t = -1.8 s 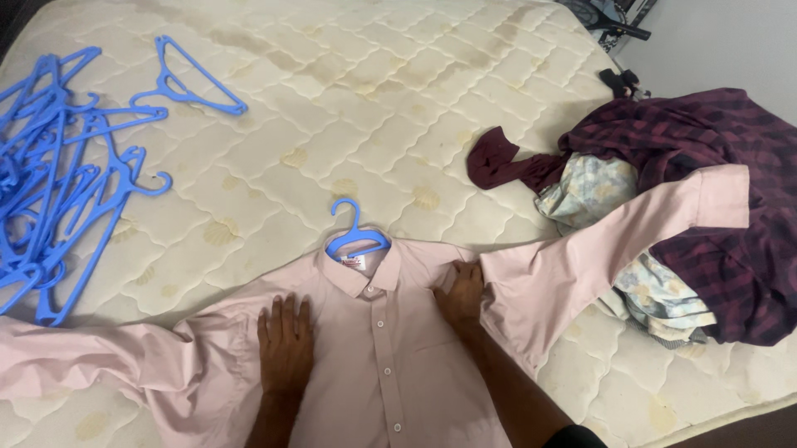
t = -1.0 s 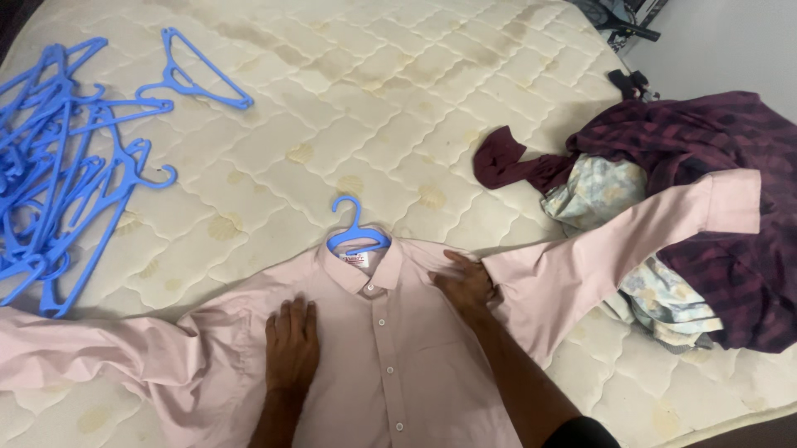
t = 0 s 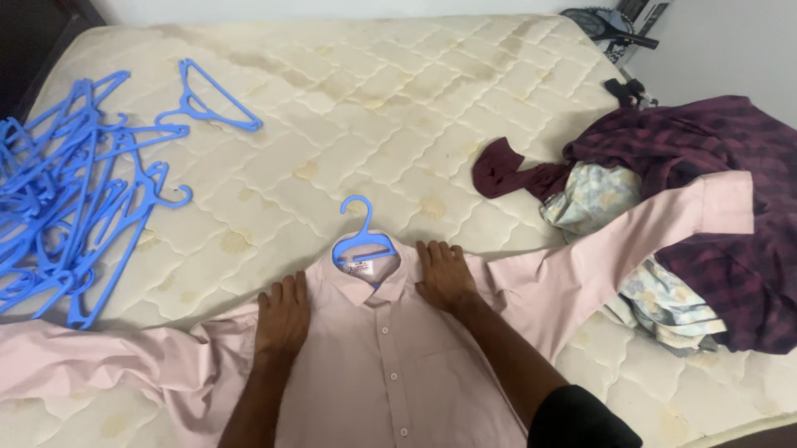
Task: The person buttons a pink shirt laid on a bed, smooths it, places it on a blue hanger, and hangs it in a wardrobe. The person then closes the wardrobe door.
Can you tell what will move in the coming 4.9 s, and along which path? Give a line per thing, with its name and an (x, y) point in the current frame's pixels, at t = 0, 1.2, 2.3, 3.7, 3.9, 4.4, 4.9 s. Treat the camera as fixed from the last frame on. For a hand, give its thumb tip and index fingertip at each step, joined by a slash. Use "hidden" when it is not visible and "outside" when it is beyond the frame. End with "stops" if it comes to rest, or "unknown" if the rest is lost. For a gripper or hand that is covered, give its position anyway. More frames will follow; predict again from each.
pink button-up shirt: (386, 355) outside outside outside outside hidden hidden
blue plastic hanger: (362, 238) (399, 307) (436, 382) (392, 249) (371, 148) hidden hidden
left hand: (297, 305)/(294, 271) (331, 356)/(302, 341) (365, 441)/(325, 385) (329, 308)/(286, 300) (273, 220)/(237, 230) unknown
right hand: (417, 286)/(422, 241) (495, 391)/(536, 296) (494, 428)/(511, 369) (448, 275)/(464, 262) (462, 173)/(466, 198) unknown

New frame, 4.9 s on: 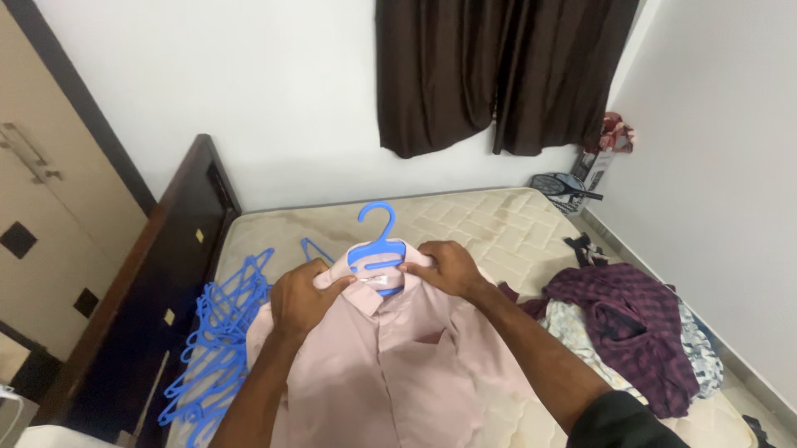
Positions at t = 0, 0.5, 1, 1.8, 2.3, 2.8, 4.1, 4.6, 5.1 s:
pink button-up shirt: (380, 355) (329, 342) (330, 305) (261, 350) (149, 428) outside outside outside outside
blue plastic hanger: (379, 246) (331, 227) (311, 192) (208, 216) (31, 263) outside outside outside outside
left hand: (354, 282)/(327, 283) (302, 263)/(274, 265) (287, 227)/(259, 232) (177, 258)/(147, 267) (14, 283)/outside outside unknown
right hand: (404, 271)/(422, 264) (359, 237)/(377, 244) (343, 199)/(359, 202) (253, 229)/(255, 214) (108, 268)/(110, 235) outside outside outside outside

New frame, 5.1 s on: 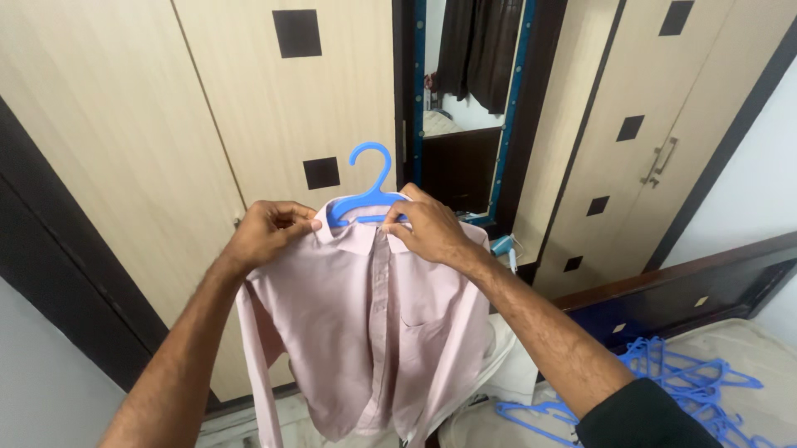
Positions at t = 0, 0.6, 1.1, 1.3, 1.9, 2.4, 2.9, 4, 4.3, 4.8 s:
pink button-up shirt: (367, 317) (361, 321) (352, 325) (357, 327) (350, 337) (316, 350) (254, 346) (172, 308) (174, 300) (148, 297)
blue plastic hanger: (372, 197) (358, 186) (359, 188) (359, 191) (344, 197) (301, 223) (249, 217) (168, 214) (156, 224) (141, 206)
left hand: (315, 225)/(317, 223) (301, 207)/(300, 210) (303, 203)/(299, 198) (296, 207)/(294, 205) (304, 224)/(298, 226) (265, 260)/(246, 251) (197, 253)/(179, 272) (151, 228)/(144, 200) (163, 231)/(149, 223) (141, 212)/(126, 211)
right hand: (386, 229)/(393, 226) (406, 195)/(397, 195) (407, 194)/(406, 197) (406, 192)/(407, 197) (391, 210)/(385, 199) (337, 238)/(341, 233) (288, 232)/(310, 234) (188, 236)/(195, 214) (177, 230)/(179, 225) (167, 218)/(174, 215)

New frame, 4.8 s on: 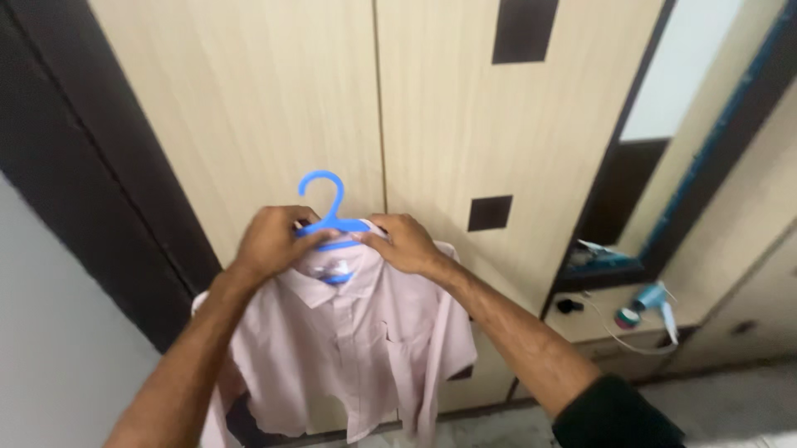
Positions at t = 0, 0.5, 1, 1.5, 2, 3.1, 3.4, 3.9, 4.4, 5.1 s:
pink button-up shirt: (342, 336) (310, 330) (301, 328) (323, 333) (320, 340) (330, 368) (329, 366) (333, 346) (364, 342) (425, 343)
blue plastic hanger: (331, 224) (302, 239) (302, 265) (306, 268) (303, 280) (305, 310) (300, 318) (329, 296) (364, 287) (435, 283)
light wood wardrobe door with black squares: (492, 168) (492, 168) (506, 183) (504, 177) (500, 186) (492, 191) (505, 194) (511, 189) (536, 184) (575, 165)
left hand: (338, 236)/(318, 231) (306, 250)/(289, 237) (310, 278)/(287, 255) (317, 280)/(292, 260) (313, 294)/(286, 278) (318, 322)/(295, 305) (315, 328)/(294, 311) (338, 307)/(321, 287) (371, 300)/(355, 278) (440, 298)/(422, 274)
right hand: (356, 238)/(358, 232) (430, 240)/(427, 251) (416, 251)/(423, 258) (389, 261)/(401, 272) (393, 254)/(416, 262) (389, 251)/(411, 262) (398, 250)/(420, 264) (417, 254)/(437, 265) (446, 281)/(472, 287) (493, 305)/(519, 317)

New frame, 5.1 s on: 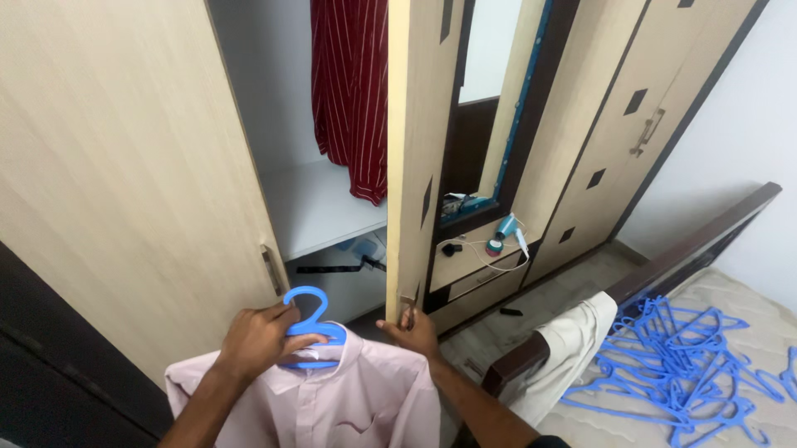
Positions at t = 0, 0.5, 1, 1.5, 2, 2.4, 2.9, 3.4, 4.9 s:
pink button-up shirt: (314, 401) (361, 422) (391, 423) (395, 396) (385, 374) (370, 347) (367, 316) (385, 291) (404, 299)
blue plastic hanger: (309, 327) (352, 347) (383, 355) (397, 322) (386, 292) (372, 262) (362, 244) (371, 236) (375, 247)
light wood wardrobe door with black squares: (420, 168) (448, 187) (489, 189) (549, 107) stops
plain light wood wardrobe door: (131, 193) (131, 193) (131, 193) (131, 193) (131, 193) (131, 193) (131, 193) (161, 147) (151, 176)
left hand: (319, 343)/(292, 322) (367, 363)/(340, 331) (396, 371)/(365, 342) (411, 338)/(386, 309) (402, 307)/(371, 287) (373, 265)/(353, 260) (299, 186)/(302, 154) (271, 213)/(263, 191) (290, 230)/(281, 232)
right hand: (379, 324)/(406, 326) (420, 325)/(447, 318) (472, 320)/(487, 299) (447, 319)/(479, 279) (387, 319)/(405, 292) (375, 277)/(391, 259) (365, 264)/(384, 243) (376, 253)/(390, 235) (384, 259)/(396, 242)

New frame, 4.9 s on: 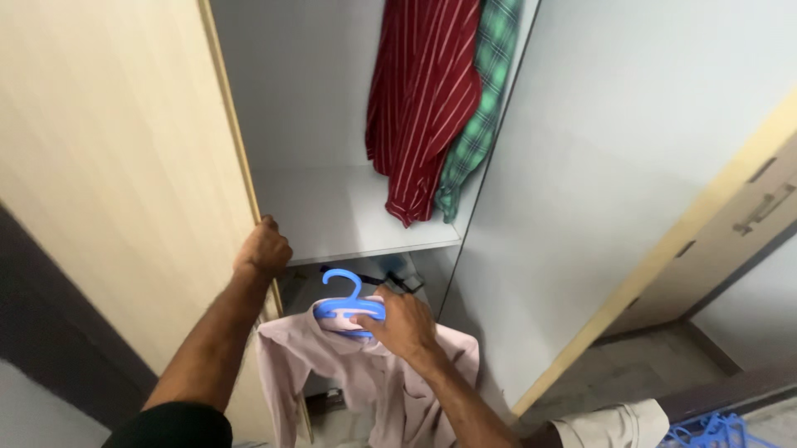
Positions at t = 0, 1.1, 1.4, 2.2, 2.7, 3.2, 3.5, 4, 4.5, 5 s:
pink button-up shirt: (367, 373) outside outside (235, 423) (234, 372) (267, 311) (271, 282) (262, 207) (271, 169) (286, 126)
blue plastic hanger: (350, 304) (260, 351) (238, 352) (225, 304) (244, 236) (261, 172) (262, 150) (256, 89) (260, 59) outside
plain light wood wardrobe door: (137, 187) outside outside outside outside outside outside hidden hidden hidden
left hand: (279, 256)/(269, 257) (106, 409)/(102, 380) (109, 440)/(56, 362) (206, 325)/(189, 329) (196, 243)/(196, 248) (212, 198)/(188, 202) (214, 178)/(201, 178) (207, 124)/(195, 115) (214, 88)/(209, 84) (234, 24)/(232, 19)
right hand: (355, 321)/(376, 301) (269, 380)/(291, 339) (252, 390)/(270, 336) (256, 355)/(250, 302) (273, 272)/(277, 249) (295, 208)/(319, 192) (310, 185)/(315, 162) (294, 122)/(304, 104) (311, 90)/(298, 69) (326, 37)/(320, 23)

